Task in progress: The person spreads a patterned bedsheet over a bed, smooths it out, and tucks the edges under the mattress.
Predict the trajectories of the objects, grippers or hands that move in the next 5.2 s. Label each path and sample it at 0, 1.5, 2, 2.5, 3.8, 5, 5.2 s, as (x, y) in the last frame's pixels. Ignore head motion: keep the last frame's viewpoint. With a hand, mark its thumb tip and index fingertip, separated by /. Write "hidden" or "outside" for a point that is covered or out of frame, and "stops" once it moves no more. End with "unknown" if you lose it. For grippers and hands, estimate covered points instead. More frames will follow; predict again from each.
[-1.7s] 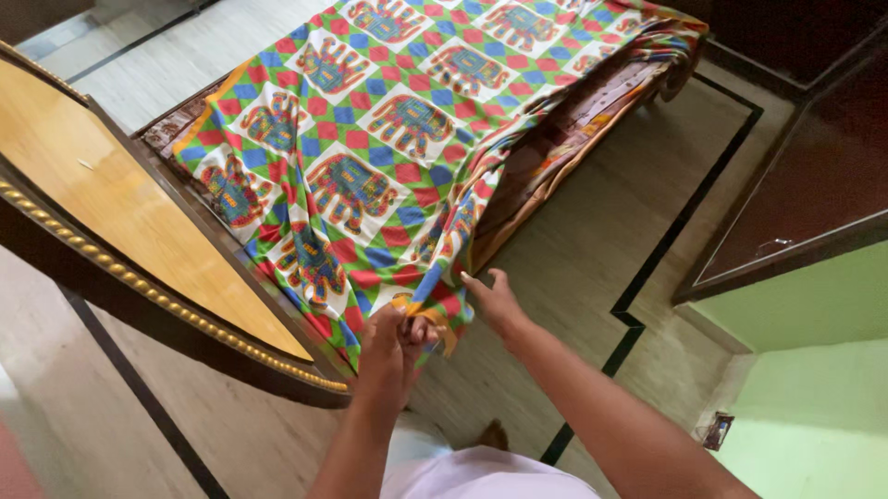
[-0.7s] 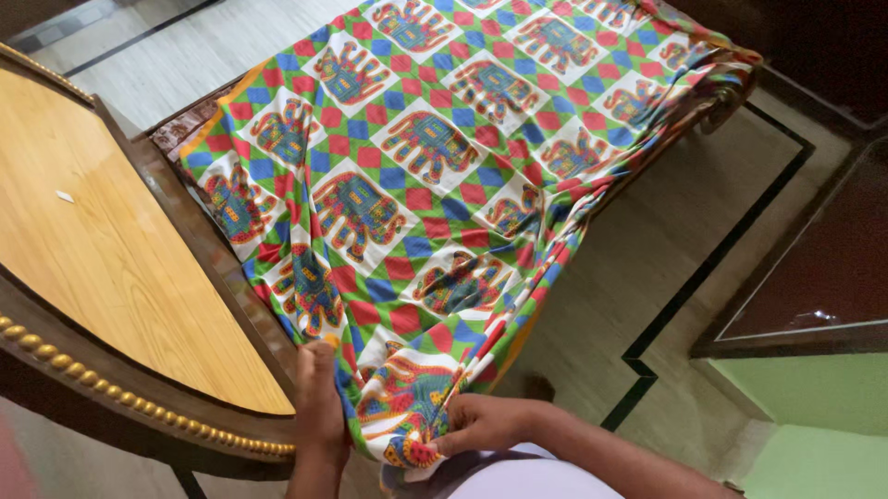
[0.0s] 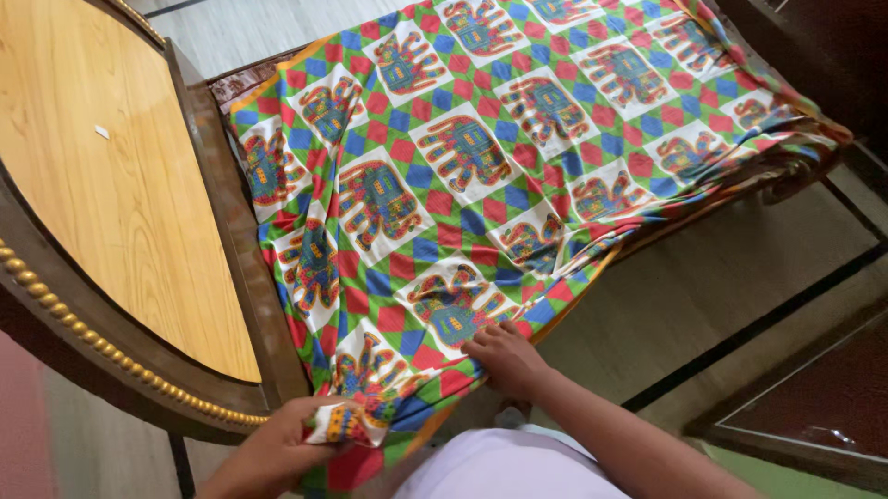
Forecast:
colorful elephant-print bedsheet: (479, 173) (485, 186) (481, 169) (463, 136) stops
left hand: (334, 453)/(357, 409) (386, 363)/(364, 365) (394, 340)/(360, 349) (434, 308)/(404, 294) (231, 482)/(163, 487) outside outside
right hand: (486, 377)/(463, 348) (537, 315)/(536, 308) (505, 321)/(501, 299) (493, 312)/(489, 274) (261, 488)/(230, 426) outside outside

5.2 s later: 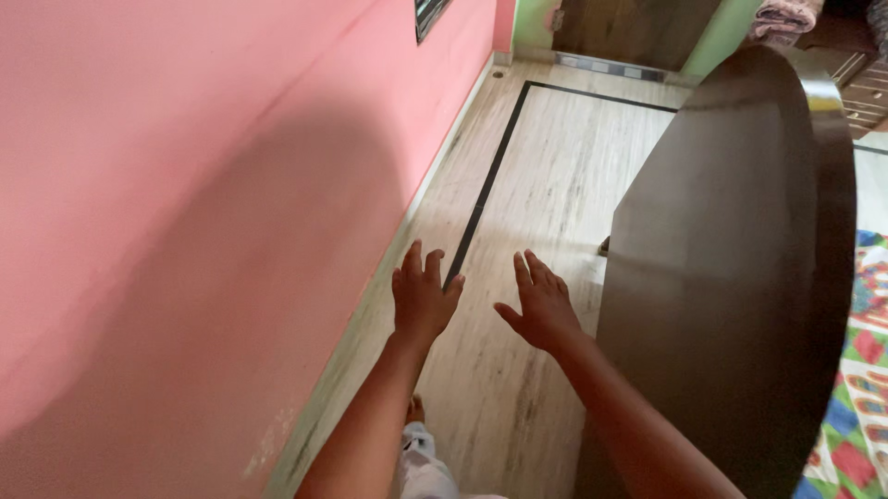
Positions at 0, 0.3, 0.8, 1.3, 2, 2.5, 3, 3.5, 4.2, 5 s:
colorful elephant-print bedsheet: (857, 388) (857, 388) (857, 388) (857, 388) (857, 388) (857, 388) (857, 388) (857, 388) (857, 388) (828, 273)
left hand: (461, 278)/(439, 253) (439, 197)/(422, 173) (469, 117)/(459, 100) (542, 63)/(536, 46) outside outside (789, 6)/outside (871, 66)/outside (835, 143)/(858, 154) (712, 215)/(719, 232)
right hand: (498, 307)/(519, 255) (492, 228)/(516, 188) (514, 151)/(544, 123) (576, 81)/(606, 55) (633, 30)/(666, 14) (690, 33)/(728, 24) (774, 59)/(817, 54) (818, 106)/(866, 112) (766, 174)/(782, 192) (689, 220)/(696, 235)

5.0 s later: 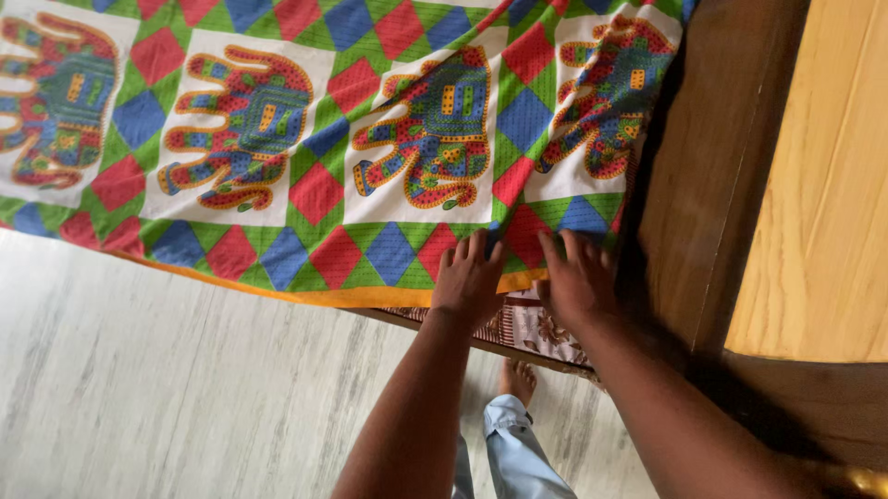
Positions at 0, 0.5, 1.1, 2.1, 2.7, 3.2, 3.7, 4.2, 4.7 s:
colorful elephant-print bedsheet: (347, 125) (363, 126) (364, 128) (363, 131) (362, 80) outside stops
left hand: (498, 293)/(500, 243) (521, 280)/(520, 261) (547, 351)/(551, 340) (504, 372)/(496, 369) (474, 347)/(440, 303) (481, 310)/(444, 262) (369, 324)/(287, 276) (72, 366)/outside outside
right hand: (541, 284)/(546, 239) (567, 272)/(559, 256) (586, 346)/(584, 342) (532, 351)/(593, 315) (552, 295)/(602, 294) (513, 289)/(563, 235) (432, 298)/(470, 203) (150, 347)/(135, 192) outside

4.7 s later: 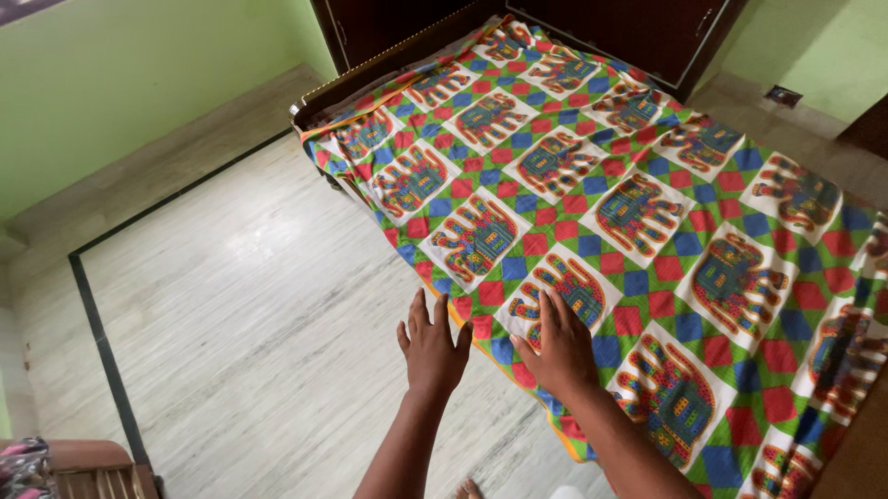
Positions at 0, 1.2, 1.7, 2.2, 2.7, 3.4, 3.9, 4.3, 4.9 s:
colorful elephant-print bedsheet: (610, 208) (610, 208) (610, 208) (610, 208) (610, 208) (610, 208) (610, 208) (436, 160) (406, 140)
left hand: (470, 327)/(442, 295) (307, 152)/(284, 140) (247, 114)/(230, 99) (242, 72)/(230, 55) (267, 34)/(263, 17) (287, 22)/(301, 9) (295, 91)/(314, 88) (305, 139)/(319, 140) (291, 115)/(293, 113)
right hand: (516, 336)/(544, 289) (344, 159)/(346, 116) (281, 118)/(292, 80) (273, 89)/(288, 56) (285, 55)/(300, 25) (290, 27)/(311, 13) (298, 98)/(320, 97) (306, 144)/(323, 140) (285, 119)/(293, 116)

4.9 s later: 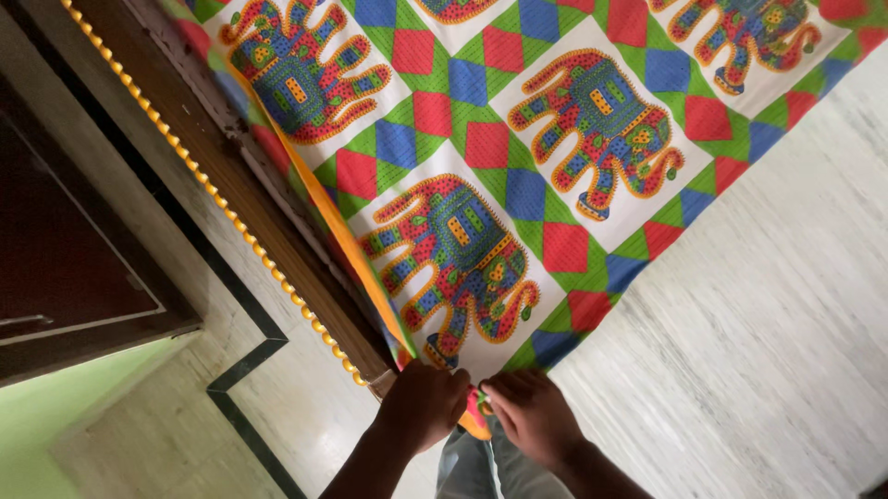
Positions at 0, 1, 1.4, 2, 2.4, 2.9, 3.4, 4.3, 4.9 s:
colorful elephant-print bedsheet: (527, 125) (502, 148) (494, 146) (496, 129) outside stops
left hand: (466, 396)/(454, 394) (438, 364)/(429, 328) (415, 341)/(402, 327) (410, 322)/(400, 301) (392, 323)/(360, 277) (266, 330)/(220, 288) (19, 403)/outside outside outside
right hand: (494, 406)/(486, 387) (433, 374)/(439, 334) (423, 353)/(411, 339) (396, 354)/(397, 324) (435, 343)/(430, 287) (316, 361)/(299, 266) (94, 373)/(53, 260) outside outside

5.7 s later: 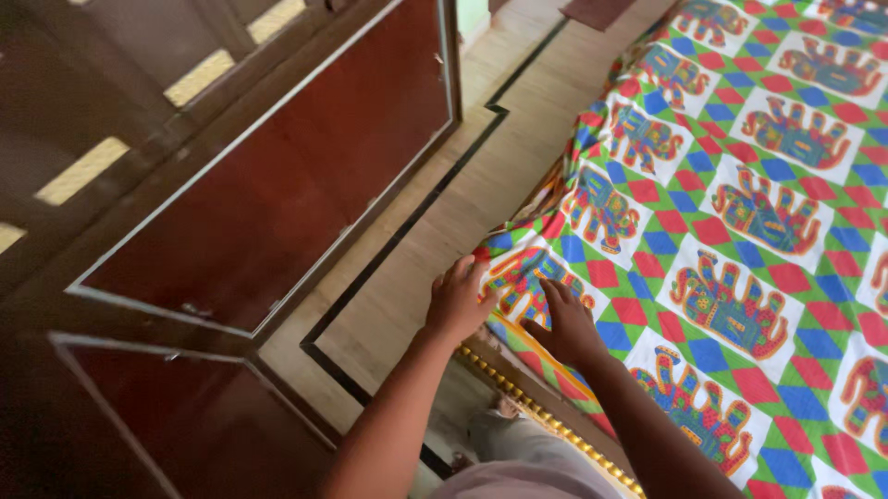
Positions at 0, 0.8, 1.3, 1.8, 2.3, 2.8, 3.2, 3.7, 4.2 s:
colorful elephant-print bedsheet: (742, 222) (742, 222) (653, 281) (638, 282) (633, 277) (628, 282) (619, 283) (630, 301) (637, 312)
left hand: (498, 297)/(485, 268) (522, 293)/(526, 268) (495, 303)/(505, 294) (488, 313)/(485, 306) (437, 287)/(447, 275) (412, 307)/(423, 297) (488, 342)/(493, 329) (480, 342)/(456, 340) (481, 341)/(455, 343)
right hand: (524, 327)/(543, 280) (539, 315)/(560, 289) (525, 349)/(539, 323) (509, 341)/(511, 328) (492, 344)/(503, 334) (512, 359)/(511, 342) (506, 371)/(504, 358) (532, 387)/(544, 392) (531, 387)/(535, 401)

